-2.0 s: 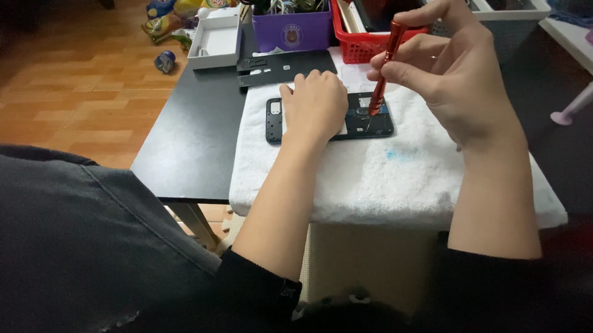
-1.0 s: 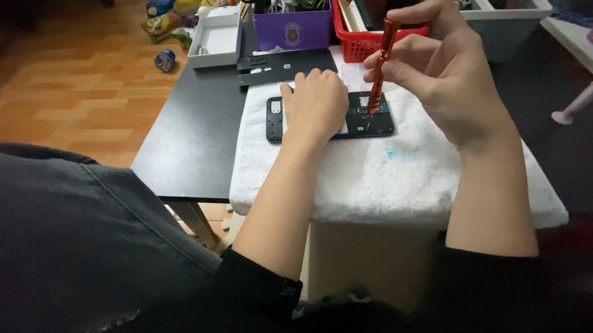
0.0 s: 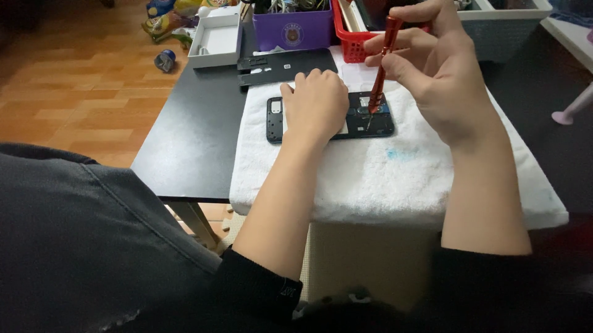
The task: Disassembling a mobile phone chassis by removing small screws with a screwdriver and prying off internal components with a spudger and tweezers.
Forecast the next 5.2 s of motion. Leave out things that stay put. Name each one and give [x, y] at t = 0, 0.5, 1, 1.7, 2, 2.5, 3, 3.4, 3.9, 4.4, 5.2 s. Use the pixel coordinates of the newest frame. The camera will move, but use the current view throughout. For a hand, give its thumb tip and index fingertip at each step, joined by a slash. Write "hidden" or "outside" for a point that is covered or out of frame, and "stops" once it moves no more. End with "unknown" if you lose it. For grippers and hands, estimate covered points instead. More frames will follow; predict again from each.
right hand: [383, 57]/[393, 21] [371, 63]/[403, 21] [378, 63]/[398, 19] [374, 66]/[405, 23] [371, 61]/[406, 23] [386, 65]/[400, 23] [370, 64]/[409, 19] [387, 69]/[399, 19] [375, 67]/[400, 19] [377, 61]/[403, 5] [377, 65]/[402, 20]

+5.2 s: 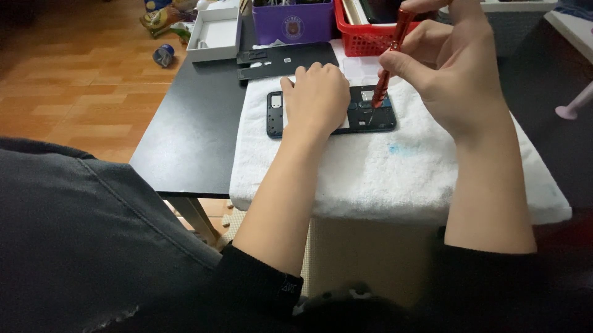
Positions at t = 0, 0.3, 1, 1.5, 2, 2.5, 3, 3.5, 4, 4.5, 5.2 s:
red precision screwdriver: [388, 65] [388, 66] [387, 66] [389, 68] [391, 66] [439, 41] [432, 47] [425, 52] [426, 48] [477, 35] [484, 36]
opened black smartphone: [331, 111] [331, 111] [331, 111] [331, 111] [331, 111] [331, 111] [331, 111] [331, 111] [331, 110] [324, 104] [313, 91]
left hand: [324, 89]/[333, 94] [324, 88]/[334, 95] [334, 76]/[334, 95] [339, 73]/[335, 94] [338, 74]/[335, 94] [336, 74]/[335, 96] [332, 77]/[334, 99] [331, 80]/[335, 101] [347, 69]/[333, 97] [378, 84]/[327, 88] [329, 79]/[346, 73]
right hand: [379, 57]/[406, 11] [381, 59]/[408, 14] [376, 61]/[397, 15] [379, 54]/[404, 16] [378, 51]/[412, 11] [443, 20]/outside [428, 30]/outside [419, 34]/outside [419, 33]/outside outside [518, 7]/outside

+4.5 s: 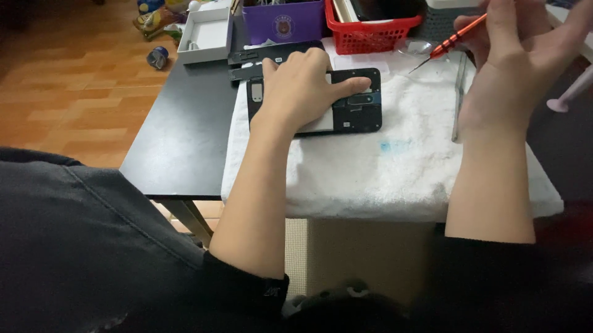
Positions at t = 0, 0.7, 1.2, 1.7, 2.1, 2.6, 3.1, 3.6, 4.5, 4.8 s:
red precision screwdriver: [465, 31] [473, 31] [471, 33] [468, 34] [464, 34] [414, 49] [394, 57] [389, 61] [377, 64] [380, 65]
opened black smartphone: [315, 103] [303, 90] [316, 97] [311, 82] [302, 64] [318, 105] [320, 109] stops
left hand: [369, 81]/[318, 87] [320, 78]/[337, 71] [309, 101]/[329, 96] [311, 92]/[324, 88] [304, 33]/[277, 31] [307, 72]/[316, 82] [327, 78]/[341, 87] [326, 78]/[342, 87] [338, 80]/[353, 90] [337, 79]/[352, 88]
right hand: outside [505, 1]/outside [503, 1]/outside outside outside [418, 20]/outside [389, 41]/[417, 3] [385, 49]/[413, 4] [376, 57]/[386, 6] [367, 58]/[401, 3]

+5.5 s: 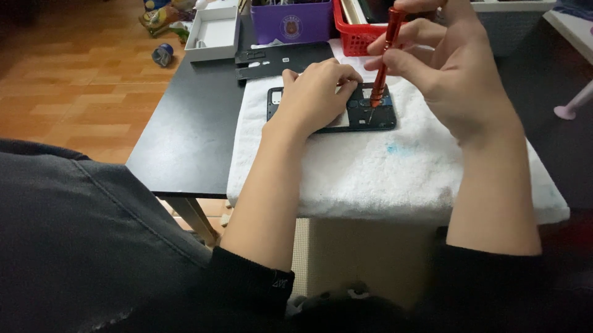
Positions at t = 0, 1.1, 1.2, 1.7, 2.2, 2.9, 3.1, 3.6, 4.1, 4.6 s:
red precision screwdriver: [385, 65] [389, 65] [388, 64] [389, 66] [405, 72] [447, 49] [459, 48] [459, 48] [491, 34] [475, 42]
left hand: [346, 79]/[360, 89] [348, 81]/[360, 88] [347, 81]/[360, 88] [347, 81]/[358, 89] [348, 81]/[358, 89] [302, 47]/[313, 49] [197, 19]/[187, 8] [208, 50]/[174, 23] outside [204, 39]/[195, 23]
right hand: [384, 54]/[395, 7] [370, 59]/outside [373, 56]/[404, 4] [369, 58]/[409, 12] [408, 53]/[435, 32] [460, 23]/outside [470, 20]/outside [465, 22]/outside [537, 7]/[501, 23] [514, 17]/[485, 31]

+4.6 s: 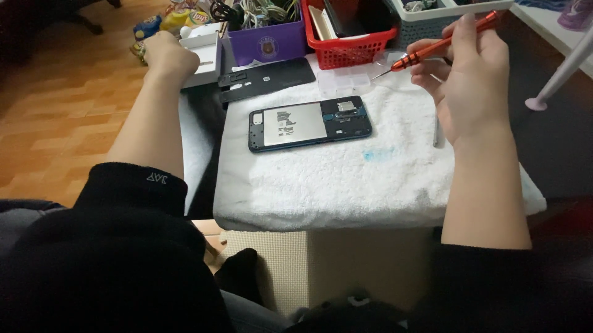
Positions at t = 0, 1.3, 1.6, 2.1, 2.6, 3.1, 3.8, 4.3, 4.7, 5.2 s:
red precision screwdriver: [435, 47] [431, 52] [431, 51] [431, 52] [431, 52] [409, 26] [391, 33] [396, 31] [470, 15] [458, 11]
small silver cylindrical magnet with white tip: hidden hidden hidden hidden hidden [312, 38] [327, 44] [329, 46] [334, 96] [355, 124]
left hand: [188, 65]/[179, 50] [174, 42]/[160, 47] [166, 36]/[165, 43] [155, 29]/[154, 31] [166, 19]/[169, 28] [311, 55]/[316, 44] [318, 58]/[325, 43] [321, 60]/[332, 48] [330, 106]/[343, 90] [341, 127]/[358, 123]
right hand: [467, 22]/[444, 36] [456, 27]/[436, 38] [456, 28]/[436, 38] [455, 30]/[436, 39] [457, 26]/[437, 40] [442, 16]/[424, 15] [424, 24]/[399, 26] [428, 23]/[407, 25] [487, 13]/[463, 12] [482, 4]/[457, 7]

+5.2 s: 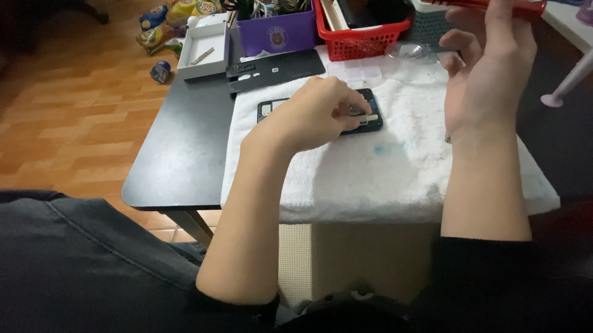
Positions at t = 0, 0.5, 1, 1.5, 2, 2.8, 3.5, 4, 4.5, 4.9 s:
red precision screwdriver: [477, 2] [477, 3] [469, 17] [451, 35] [449, 43] [465, 100] [467, 106] [468, 111] stops
small silver cylindrical magnet with white tip: [364, 118] [365, 115] [360, 113] [367, 113] [347, 76] [320, 53] [297, 85] stops
metal tweezers: [450, 115] [450, 115] [450, 115] [450, 115] [450, 115] [450, 115] [439, 102] [441, 65] [449, 44] [455, 28]
left hand: [350, 121]/[367, 117] [356, 119]/[369, 114] [350, 115]/[362, 111] [357, 112]/[374, 113] [345, 72]/[357, 76] [323, 61]/[324, 49] [290, 86]/[295, 79] [287, 88]/[285, 81] [280, 91]/[287, 83] [280, 89]/[287, 80]
right hand: outside outside/[471, 1] [500, 4]/[479, 10] [485, 5]/[466, 33] [472, 7]/[455, 38] [453, 92]/[464, 116] [428, 100]/[453, 96] [469, 63]/[440, 56] outside [466, 5]/[454, 18]

